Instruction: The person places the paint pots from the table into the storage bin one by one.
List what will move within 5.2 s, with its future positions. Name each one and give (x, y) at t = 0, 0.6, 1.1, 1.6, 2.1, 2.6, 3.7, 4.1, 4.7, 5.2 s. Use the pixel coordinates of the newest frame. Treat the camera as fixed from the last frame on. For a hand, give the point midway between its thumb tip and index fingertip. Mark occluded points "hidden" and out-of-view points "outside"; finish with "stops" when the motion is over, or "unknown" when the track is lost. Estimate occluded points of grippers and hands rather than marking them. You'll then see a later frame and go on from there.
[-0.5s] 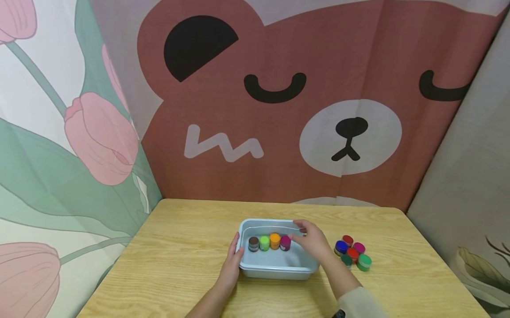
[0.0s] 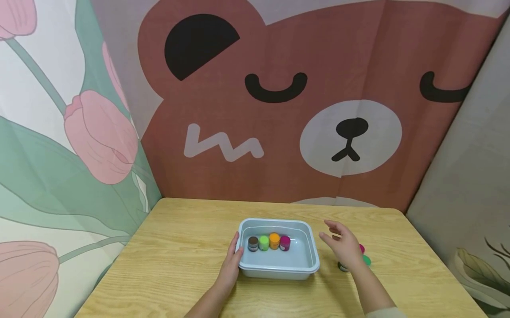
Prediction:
paint pot with bright green lid: (367, 261) (367, 261) (367, 261) (365, 261) (365, 261) (367, 257) (342, 238) (318, 234) (284, 234) (264, 239)
right hand: (325, 227) (361, 244) (366, 252) (365, 255) (364, 257) (367, 252) (341, 234) (317, 231) (282, 232) (262, 240)

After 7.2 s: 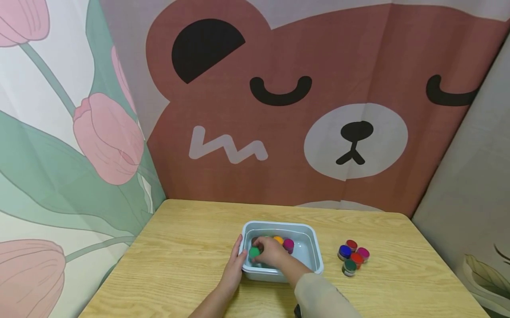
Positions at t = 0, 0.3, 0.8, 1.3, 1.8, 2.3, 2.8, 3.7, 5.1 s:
right hand: (254, 255) (254, 252) (267, 243) (285, 237) (319, 234) (340, 246) (351, 259) (350, 263) (347, 256)

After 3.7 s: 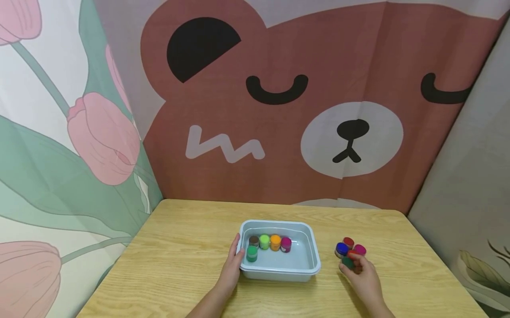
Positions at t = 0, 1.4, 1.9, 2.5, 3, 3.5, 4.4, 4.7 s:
paint pot with dark green lid: (347, 263) (344, 256) (333, 243) (311, 234) (292, 234) (273, 239) (265, 246) (264, 247)
right hand: (347, 261) (344, 253) (332, 239) (310, 232) (290, 232) (272, 240) (261, 247) (261, 248)

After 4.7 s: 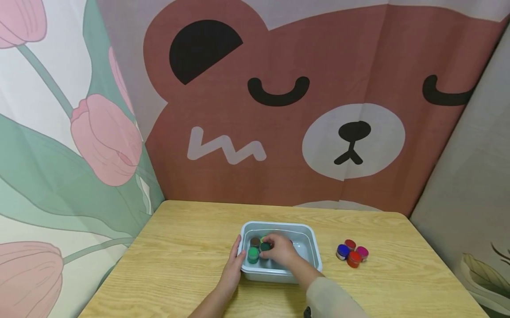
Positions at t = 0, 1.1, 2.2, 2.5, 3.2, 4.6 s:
right hand: (262, 249) (263, 253) (285, 238) (301, 235) (343, 241) (354, 255)

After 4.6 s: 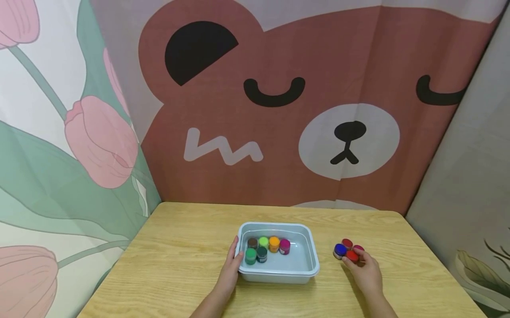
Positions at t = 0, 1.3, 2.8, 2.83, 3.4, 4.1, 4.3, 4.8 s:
paint pot with bright red lid: (352, 257) (351, 257) (292, 236) (292, 236) (278, 241) (272, 247) (273, 248) (273, 253)
right hand: (351, 254) (351, 253) (291, 235) (290, 235) (277, 241) (271, 249) stops

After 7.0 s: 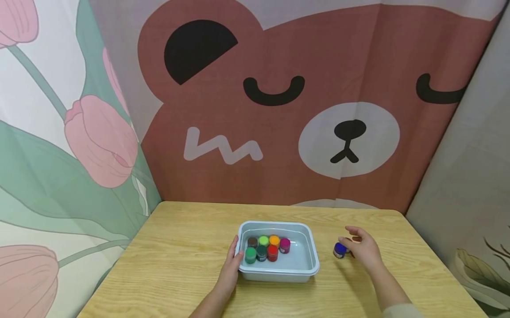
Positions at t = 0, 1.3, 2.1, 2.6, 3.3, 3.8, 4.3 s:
paint pot with magenta lid: hidden (358, 251) (361, 247) (353, 238) (325, 230) (302, 232) (289, 236)
right hand: (344, 233) (359, 246) (362, 243) (353, 235) (324, 227) (301, 231) (287, 236)

